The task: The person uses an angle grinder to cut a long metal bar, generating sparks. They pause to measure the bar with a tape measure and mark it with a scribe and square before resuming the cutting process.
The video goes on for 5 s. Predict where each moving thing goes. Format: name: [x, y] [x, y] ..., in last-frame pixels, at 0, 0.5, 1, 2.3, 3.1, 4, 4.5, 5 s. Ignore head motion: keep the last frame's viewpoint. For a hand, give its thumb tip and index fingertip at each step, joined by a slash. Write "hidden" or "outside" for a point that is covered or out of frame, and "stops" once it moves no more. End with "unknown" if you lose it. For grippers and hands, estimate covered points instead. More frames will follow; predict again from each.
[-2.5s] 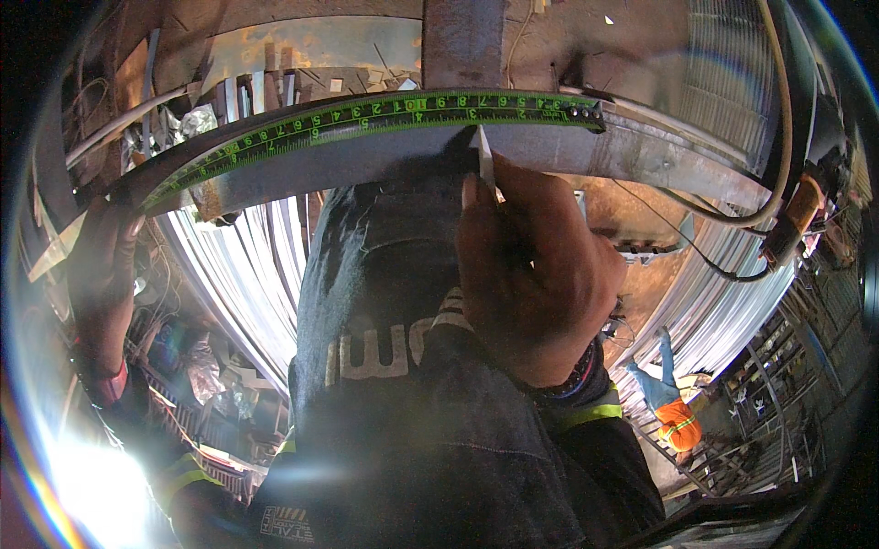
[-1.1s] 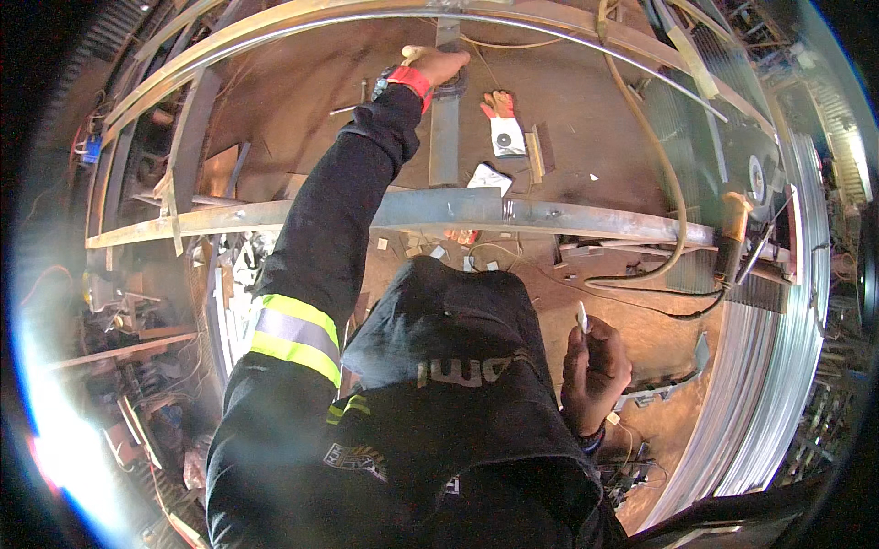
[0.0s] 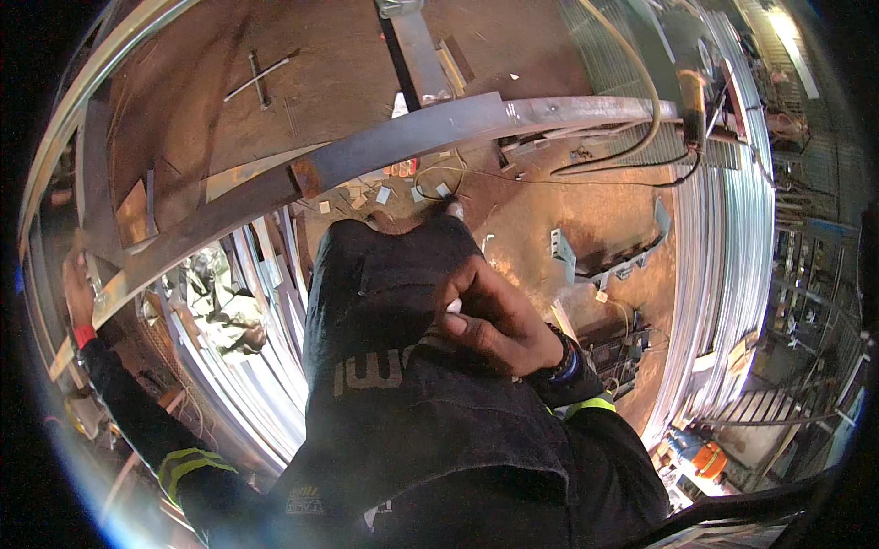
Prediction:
white chalk scribe: [455, 305] [461, 232] hidden hidden [460, 101] hidden hidden hidden
steel try square: [96, 226] [406, 124] [438, 137] [443, 135] [446, 134] [447, 134] [361, 80] [116, 223]
left hand: [76, 258]/[69, 248] [346, 114]/[351, 73] [397, 170]/[401, 112] [381, 177]/[406, 103] [382, 173]/[410, 103] [400, 161]/[406, 105] [300, 87]/[301, 64] [85, 234]/[89, 224]
right hand: [447, 324]/[446, 308] [432, 231]/[423, 235] [458, 218]/[445, 223] [473, 212]/[468, 214] [483, 111]/[472, 104] [523, 181]/[516, 164] [446, 41]/[450, 39] [472, 38]/[493, 32]

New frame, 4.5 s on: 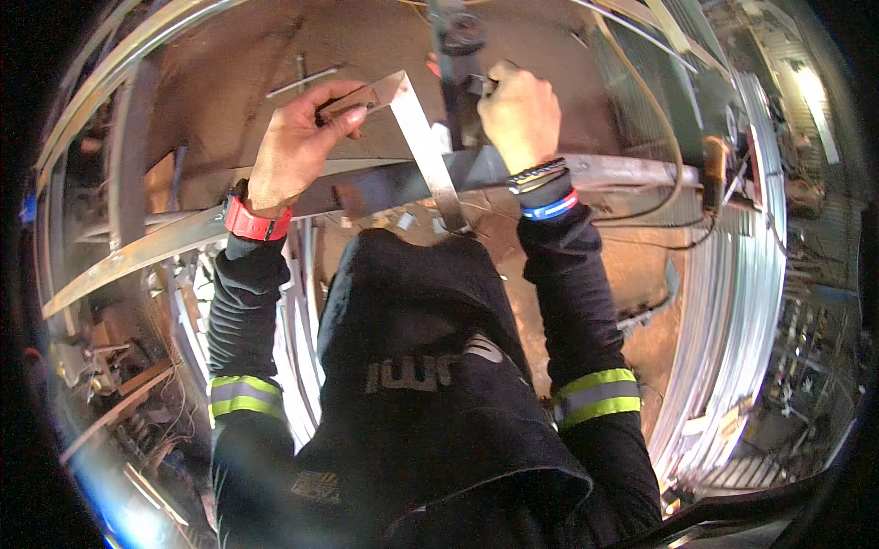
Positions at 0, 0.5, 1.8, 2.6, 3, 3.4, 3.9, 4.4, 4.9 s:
steel try square: [411, 117] [142, 193] hidden hidden hidden hidden hidden hidden hidden
orange angle grinder: [716, 161] [716, 161] [708, 153] [700, 264] [699, 268] [682, 330] [634, 274] [597, 251] [594, 260]
left hand: [355, 112]/[357, 88] [108, 194]/[114, 185] [558, 320]/[571, 259] [672, 327]/[690, 250] [587, 339]/[619, 271] [435, 211]/[415, 134] [470, 212]/[441, 161] [468, 222]/[439, 160] [465, 223]/[436, 162]
right hand: [491, 91]/[495, 89] [516, 94]/[535, 90] [693, 188]/[693, 191] [652, 290]/[672, 260] [655, 290]/[651, 266] [631, 345]/[666, 320] [609, 329]/[635, 287] [587, 318]/[602, 282] [581, 335]/[605, 286]

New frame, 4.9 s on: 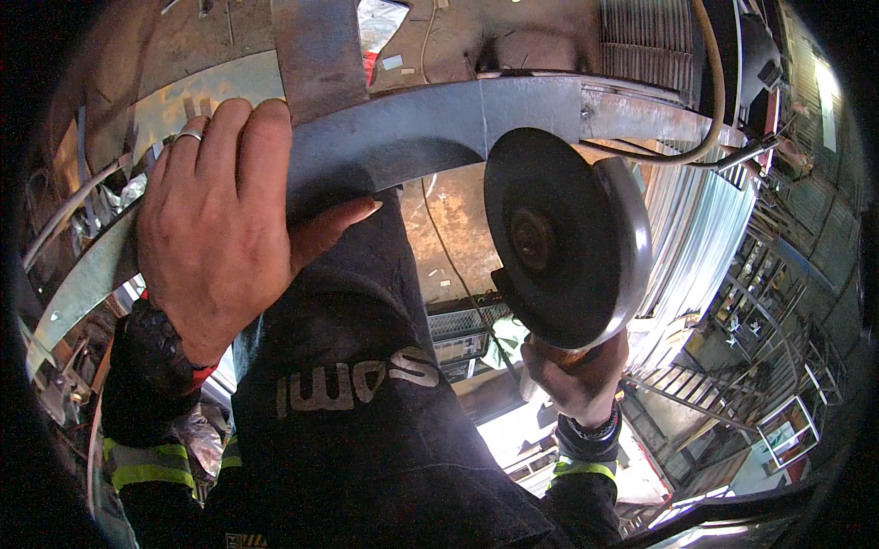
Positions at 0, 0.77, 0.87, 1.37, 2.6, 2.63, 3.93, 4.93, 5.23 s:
orange angle grinder: [570, 299] [584, 286] [586, 286] [590, 280] [593, 241] [593, 241] [589, 242] [580, 278] [585, 252]
left hand: [334, 209]/[262, 106] [336, 207]/[264, 101] [336, 208]/[265, 102] [338, 211]/[265, 106] [352, 214]/[267, 108] [354, 213]/[268, 107] [367, 206]/[280, 119] [359, 205]/[277, 121] [362, 203]/[276, 133]
right hand: [528, 363]/[576, 277] [534, 352]/[583, 273] [535, 357]/[584, 277] [535, 355]/[590, 264] [550, 318]/[602, 233] [550, 317]/[602, 233] [557, 329]/[606, 233] [546, 350]/[601, 269] [551, 336]/[605, 251]

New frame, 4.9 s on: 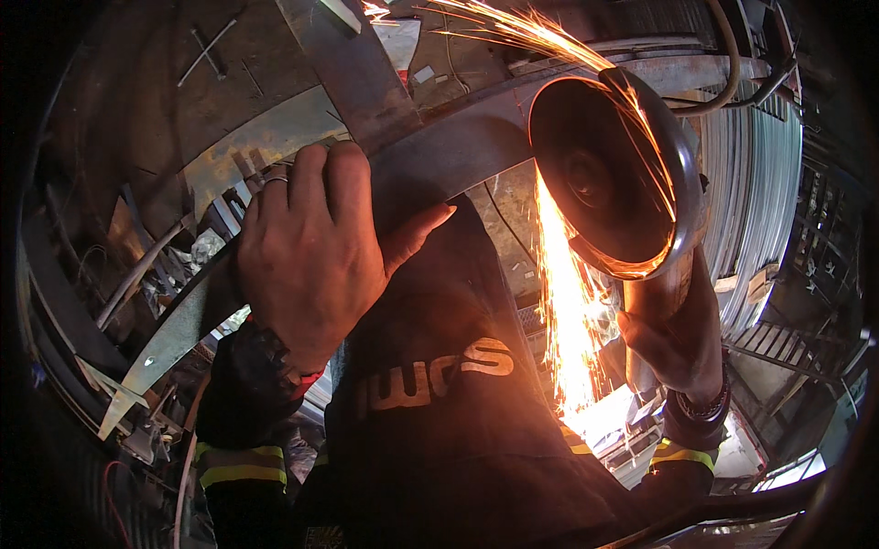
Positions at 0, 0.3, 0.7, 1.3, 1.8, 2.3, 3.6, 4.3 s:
orange angle grinder: [646, 240] [644, 214] [644, 187] [642, 232] [641, 213] [642, 180] [645, 188] [647, 224]
left hand: [433, 212]/[342, 155] [436, 209]/[344, 165] [435, 207]/[344, 155] [436, 208]/[342, 161] [437, 210]/[345, 162] [428, 210]/[345, 146] [436, 209]/[345, 165] [440, 204]/[346, 174]
right hand: [626, 315]/[663, 228] [627, 300]/[662, 210] [630, 281]/[663, 175] [631, 309]/[663, 226] [625, 295]/[664, 200] [624, 277]/[651, 179] [625, 283]/[667, 180] [628, 311]/[663, 211]

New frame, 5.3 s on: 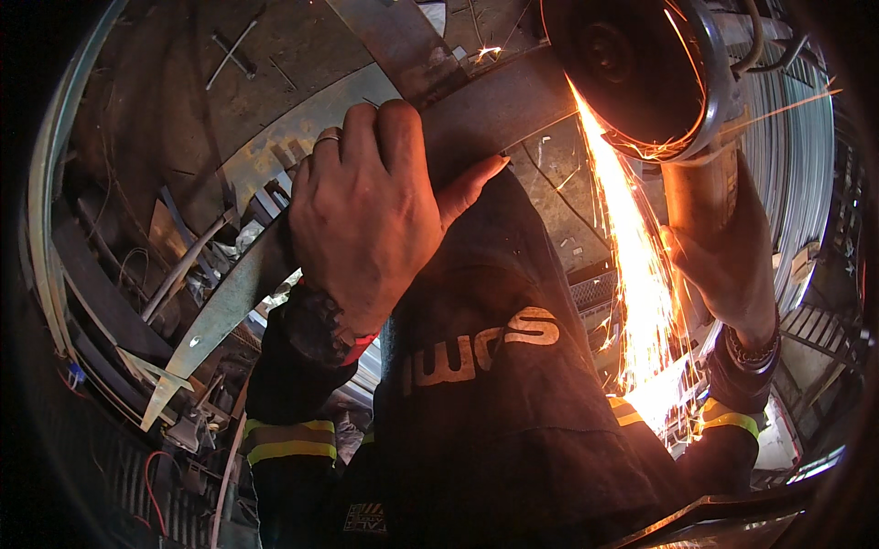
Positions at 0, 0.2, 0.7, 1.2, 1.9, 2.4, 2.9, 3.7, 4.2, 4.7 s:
orange angle grinder: [687, 137] [688, 158] [686, 180] [684, 158] [676, 141] [683, 179] [678, 143] [684, 183] [681, 136] [682, 164]
right hand: [680, 230]/[695, 144] [675, 253]/[709, 153] [673, 270]/[706, 174] [669, 252]/[703, 154] [665, 237]/[691, 141] [668, 268]/[709, 178] [667, 239]/[694, 147] [675, 267]/[712, 182] [672, 233]/[697, 139] [669, 254]/[700, 162]

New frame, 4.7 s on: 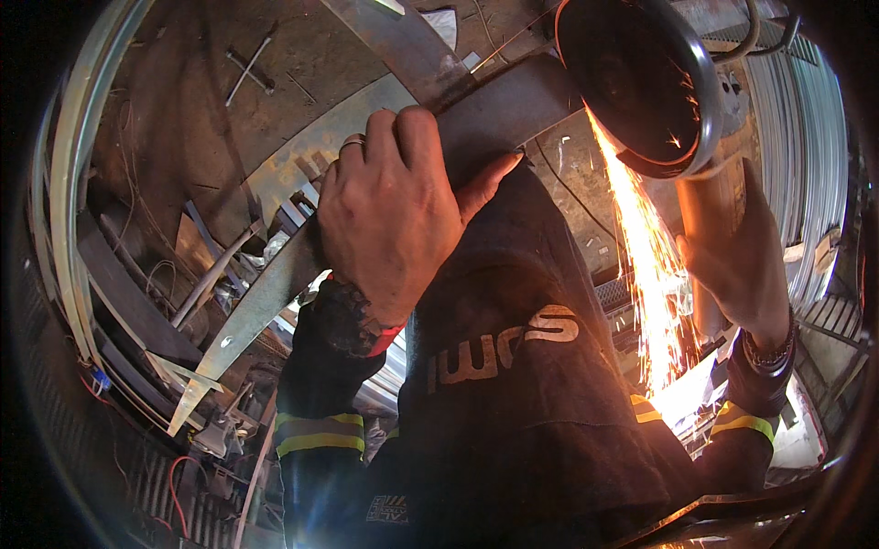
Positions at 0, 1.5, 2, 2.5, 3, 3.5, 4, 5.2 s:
orange angle grinder: [698, 148] [696, 153] [697, 151] [700, 162] [691, 124] [697, 131] [694, 118] hidden
left hand: [503, 162]/[413, 141] [507, 160]/[415, 140] [510, 158]/[416, 140] [510, 155]/[419, 139] [508, 156]/[418, 138] [510, 159]/[422, 140] [510, 157]/[424, 138] [758, 255]/[809, 225]
right hand: [692, 239]/[714, 146] [694, 245]/[725, 154] [693, 241]/[723, 152] [694, 249]/[721, 161] [688, 216]/[704, 138] [695, 227]/[714, 131] [687, 226]/[715, 122] [825, 163]/[801, 117]

